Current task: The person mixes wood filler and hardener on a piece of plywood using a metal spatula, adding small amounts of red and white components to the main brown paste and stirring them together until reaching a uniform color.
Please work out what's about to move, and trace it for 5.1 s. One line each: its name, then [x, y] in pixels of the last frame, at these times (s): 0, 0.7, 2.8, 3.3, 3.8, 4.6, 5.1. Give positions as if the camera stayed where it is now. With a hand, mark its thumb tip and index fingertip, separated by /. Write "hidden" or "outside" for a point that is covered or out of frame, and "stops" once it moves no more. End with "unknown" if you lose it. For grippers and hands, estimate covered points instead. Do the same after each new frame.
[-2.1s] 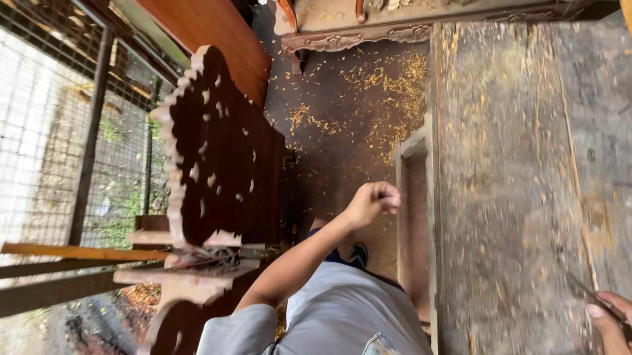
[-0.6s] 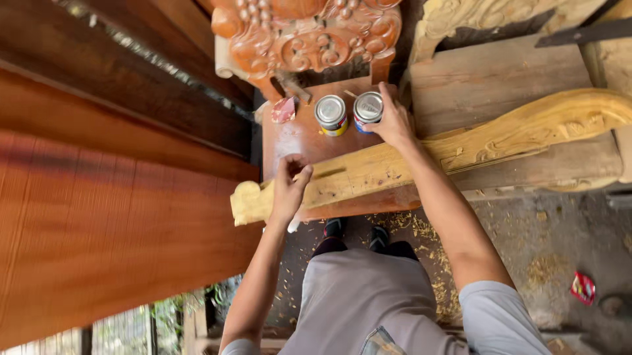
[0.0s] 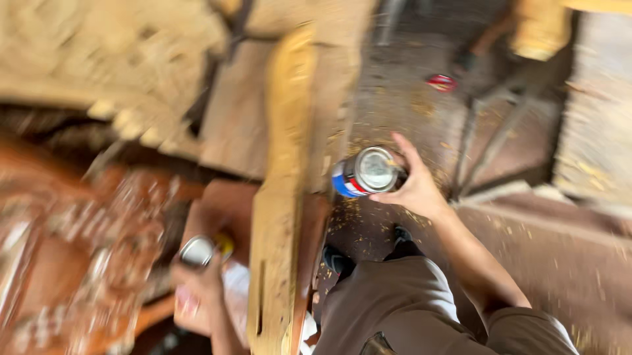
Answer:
blue-labelled tin can: [365, 174] [557, 221] hidden hidden hidden outside outside
yellow and red tin can: [205, 251] [423, 77] hidden hidden hidden outside outside
round metal can lid: [376, 169] [569, 221] hidden hidden hidden outside outside
left hand: [216, 249]/[178, 253] [415, 93]/[427, 28] unknown
right hand: [369, 199]/[391, 133] [520, 216]/[618, 251] outside outside outside outside outside

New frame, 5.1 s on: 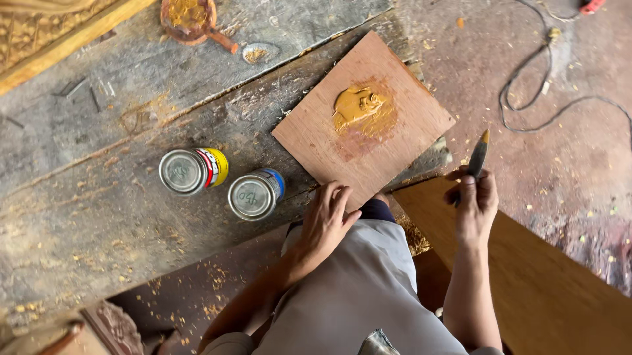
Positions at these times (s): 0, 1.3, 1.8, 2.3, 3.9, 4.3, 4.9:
square plywood mixing board: [363, 120] [365, 125] [369, 124] [372, 128] [360, 139] [363, 148] [363, 148]
metal spatula knife with dark handle: [475, 163] [415, 139] [391, 155] [420, 135] [413, 114] [366, 119] [280, 127]
left hand: [358, 212]/[347, 184] [376, 210]/[365, 192] [379, 210]/[366, 192] [381, 209]/[369, 191] [358, 218]/[356, 201] [280, 208]/[243, 191] [275, 206]/[240, 175]
right hand: [461, 176]/[459, 173] [420, 157]/[417, 144] [411, 168]/[404, 157] [430, 153]/[426, 140] [445, 116]/[424, 108] unknown

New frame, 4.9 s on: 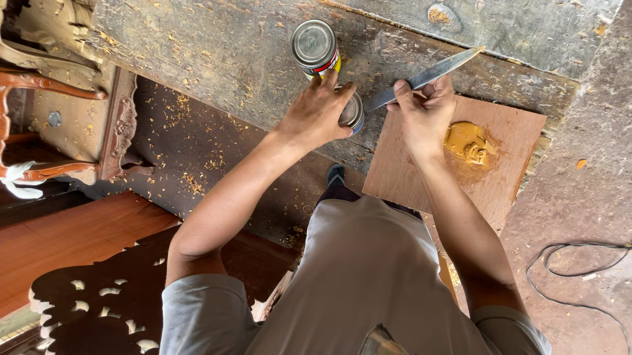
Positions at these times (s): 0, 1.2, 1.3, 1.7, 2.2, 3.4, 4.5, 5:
blue-labelled tin can: [351, 111] [340, 121] [340, 121] [345, 124] [408, 135] [409, 141] [406, 139] [398, 139]
round metal can lid: [349, 109] [308, 41] stops
metal spatula knife with dark handle: [420, 80] [575, 172] [599, 200] [564, 186] [493, 176] hidden hidden hidden
left hand: [347, 136]/[349, 87] [315, 98]/[283, 48] [325, 143]/[295, 91] [361, 148]/[334, 102] [396, 155]/[402, 103] [393, 154]/[406, 108] [389, 152]/[410, 110] [383, 155]/[402, 111]
right hand: [399, 81]/[412, 78] [542, 177]/[546, 175] [574, 201]/[571, 197] [550, 209]/[561, 206] [525, 205]/[522, 191] [426, 171]/[425, 149] [440, 172]/[438, 151] [430, 170]/[413, 157]

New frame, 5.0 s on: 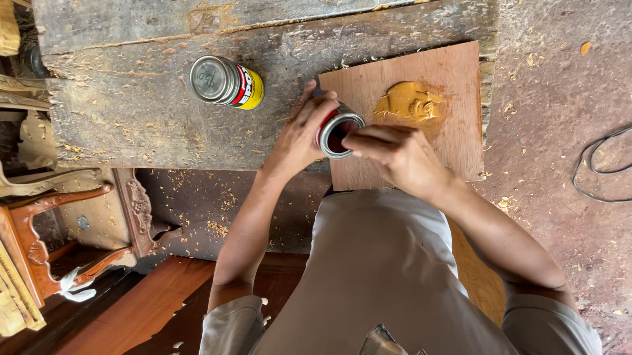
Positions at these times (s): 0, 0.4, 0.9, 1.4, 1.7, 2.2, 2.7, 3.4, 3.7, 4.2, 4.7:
blue-labelled tin can: [338, 130] [340, 130] [341, 131] [342, 134] [343, 124] [349, 128] [352, 132] [346, 134] [346, 134] [346, 136] [340, 127]
metal spatula knife with dark handle: hidden hidden hidden hidden hidden hidden hidden hidden [373, 141] [373, 147] [384, 149]
left hand: [343, 146]/[335, 101] [339, 144]/[338, 102] [340, 147]/[340, 103] [342, 149]/[341, 103] [345, 145]/[343, 96] [345, 139]/[343, 96] [349, 148]/[347, 99] [344, 152]/[345, 105] [345, 152]/[344, 105] [346, 148]/[341, 106] [354, 143]/[328, 98]
right hand: [378, 147]/[353, 143] [386, 157]/[351, 152] [383, 155]/[352, 148] [381, 155]/[356, 145] [385, 143]/[366, 133] [381, 164]/[362, 141] [382, 156]/[370, 137] [371, 146]/[365, 134] [377, 144]/[373, 137] [392, 145]/[381, 146] [404, 161]/[403, 145]

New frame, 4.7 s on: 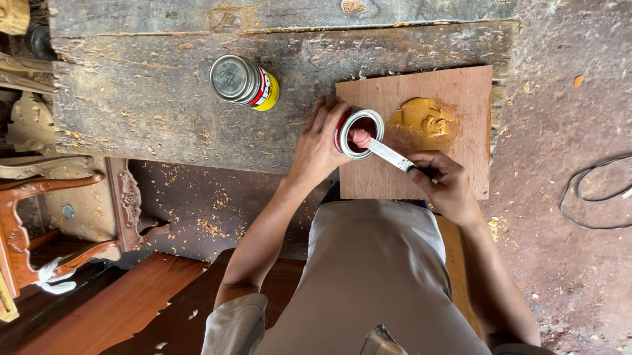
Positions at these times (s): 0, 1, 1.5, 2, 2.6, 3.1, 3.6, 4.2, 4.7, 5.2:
blue-labelled tin can: [357, 132] [356, 123] [354, 122] [353, 124] [353, 116] [377, 118] [356, 118] [355, 125] [343, 126] [341, 128]
metal spatula knife with dark handle: [393, 158] [398, 146] [395, 148] [392, 149] [397, 140] [433, 147] [495, 147] [480, 134] [488, 133] [482, 133]
left hand: [364, 149]/[345, 102] [364, 142]/[341, 98] [363, 143]/[341, 97] [362, 143]/[341, 98] [368, 139]/[343, 93] [392, 142]/[361, 87] [376, 139]/[339, 96] [372, 142]/[340, 103] [363, 149]/[331, 105] [360, 151]/[327, 106]
right hand: [412, 171]/[413, 155] [401, 164]/[411, 143] [403, 167]/[407, 147] [403, 170]/[405, 148] [407, 165]/[409, 144] [436, 170]/[444, 144] [505, 164]/[506, 149] [504, 153]/[489, 147] [512, 156]/[498, 136] [507, 163]/[496, 138]

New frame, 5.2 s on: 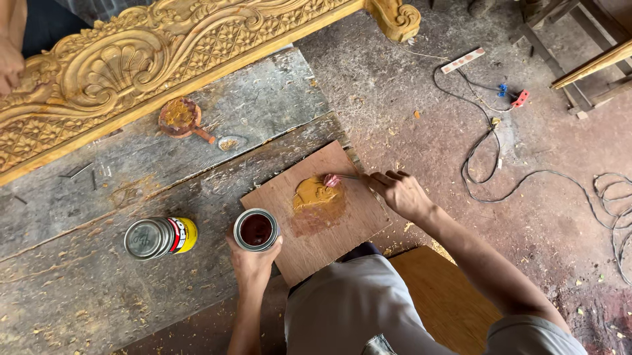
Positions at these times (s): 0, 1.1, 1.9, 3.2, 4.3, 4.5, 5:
blue-labelled tin can: [257, 230] [255, 230] [251, 232] [249, 232] [279, 203] [299, 192] [298, 198]
metal spatula knife with dark handle: [355, 177] [359, 177] [355, 179] [384, 172] [405, 193] [407, 199] hidden
left hand: [281, 238]/[238, 221] [279, 237]/[239, 224] [276, 239]/[235, 227] [277, 240]/[236, 223] [301, 213]/[259, 180] [307, 203]/[278, 172] [301, 205]/[281, 178]
right hand: [384, 187]/[365, 176] [384, 188]/[364, 178] [385, 187]/[364, 174] [398, 182]/[394, 171] [445, 197]/[437, 187] [443, 210]/[435, 200] [330, 215]/[328, 203]

